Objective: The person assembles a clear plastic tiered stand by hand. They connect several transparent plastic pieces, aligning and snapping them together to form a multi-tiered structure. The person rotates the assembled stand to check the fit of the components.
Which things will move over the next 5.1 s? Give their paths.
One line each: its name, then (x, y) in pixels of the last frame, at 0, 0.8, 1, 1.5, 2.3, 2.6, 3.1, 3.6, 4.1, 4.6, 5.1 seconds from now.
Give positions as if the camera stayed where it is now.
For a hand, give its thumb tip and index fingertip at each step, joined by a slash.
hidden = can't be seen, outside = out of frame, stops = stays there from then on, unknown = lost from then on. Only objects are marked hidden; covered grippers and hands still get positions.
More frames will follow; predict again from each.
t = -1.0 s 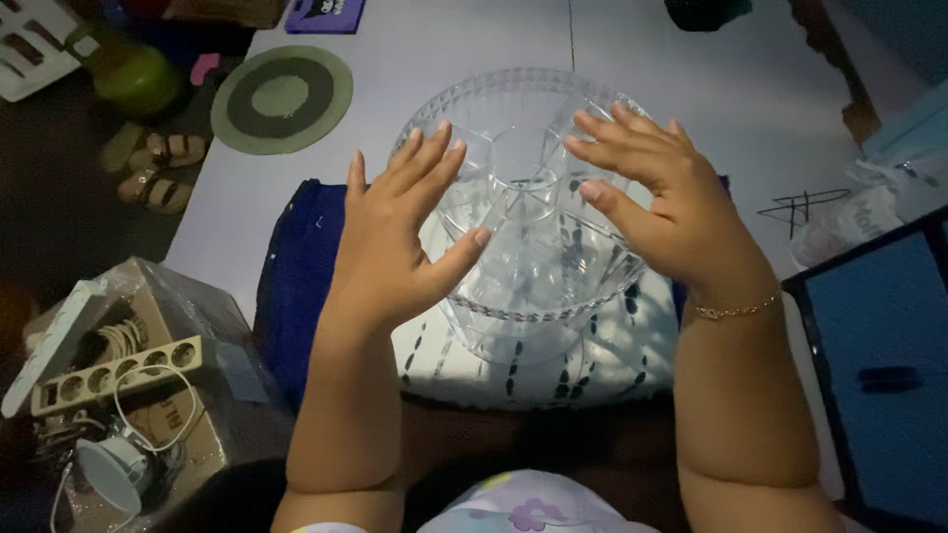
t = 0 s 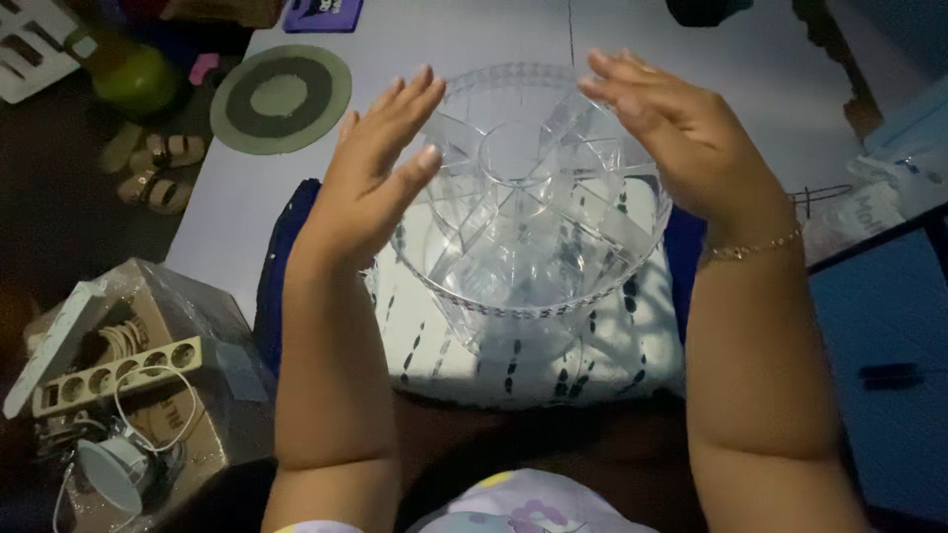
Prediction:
left hand: (438, 158)/(439, 83) (416, 170)/(420, 100) (443, 239)/(428, 150) (420, 298)/(341, 216) (464, 305)/(448, 278) (486, 337)/(457, 286) (497, 344)/(466, 296) (540, 410)/(512, 338) (501, 358)/(435, 311) (506, 347)/(464, 318) (512, 349)/(473, 325)
right hand: (616, 104)/(586, 87) (642, 124)/(605, 88) (634, 192)/(609, 139) (687, 294)/(730, 202) (581, 315)/(599, 278) (553, 339)/(578, 287) (576, 333)/(590, 283) (618, 307)/(635, 265) (573, 354)/(605, 299) (576, 333)/(598, 298) (592, 335)/(605, 293)

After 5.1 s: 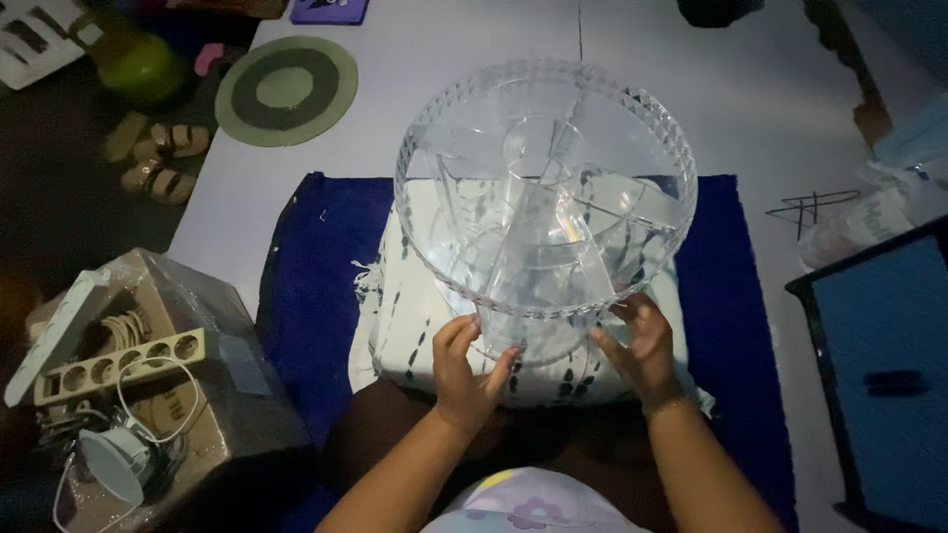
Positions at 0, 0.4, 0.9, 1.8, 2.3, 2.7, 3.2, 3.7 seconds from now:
left hand: (513, 348)/(475, 323) (528, 381)/(509, 345) (501, 363)/(479, 353) (551, 391)/(513, 320) (558, 423)/(552, 349) (515, 386)/(503, 310) (515, 332)/(477, 247) (477, 297)/(441, 211)
right hand: (593, 334)/(606, 293) (606, 312)/(621, 274) (624, 314)/(610, 291) (641, 283)/(621, 264) (660, 323)/(658, 241) (632, 313)/(632, 252) (613, 322)/(618, 257) (604, 321)/(606, 257)

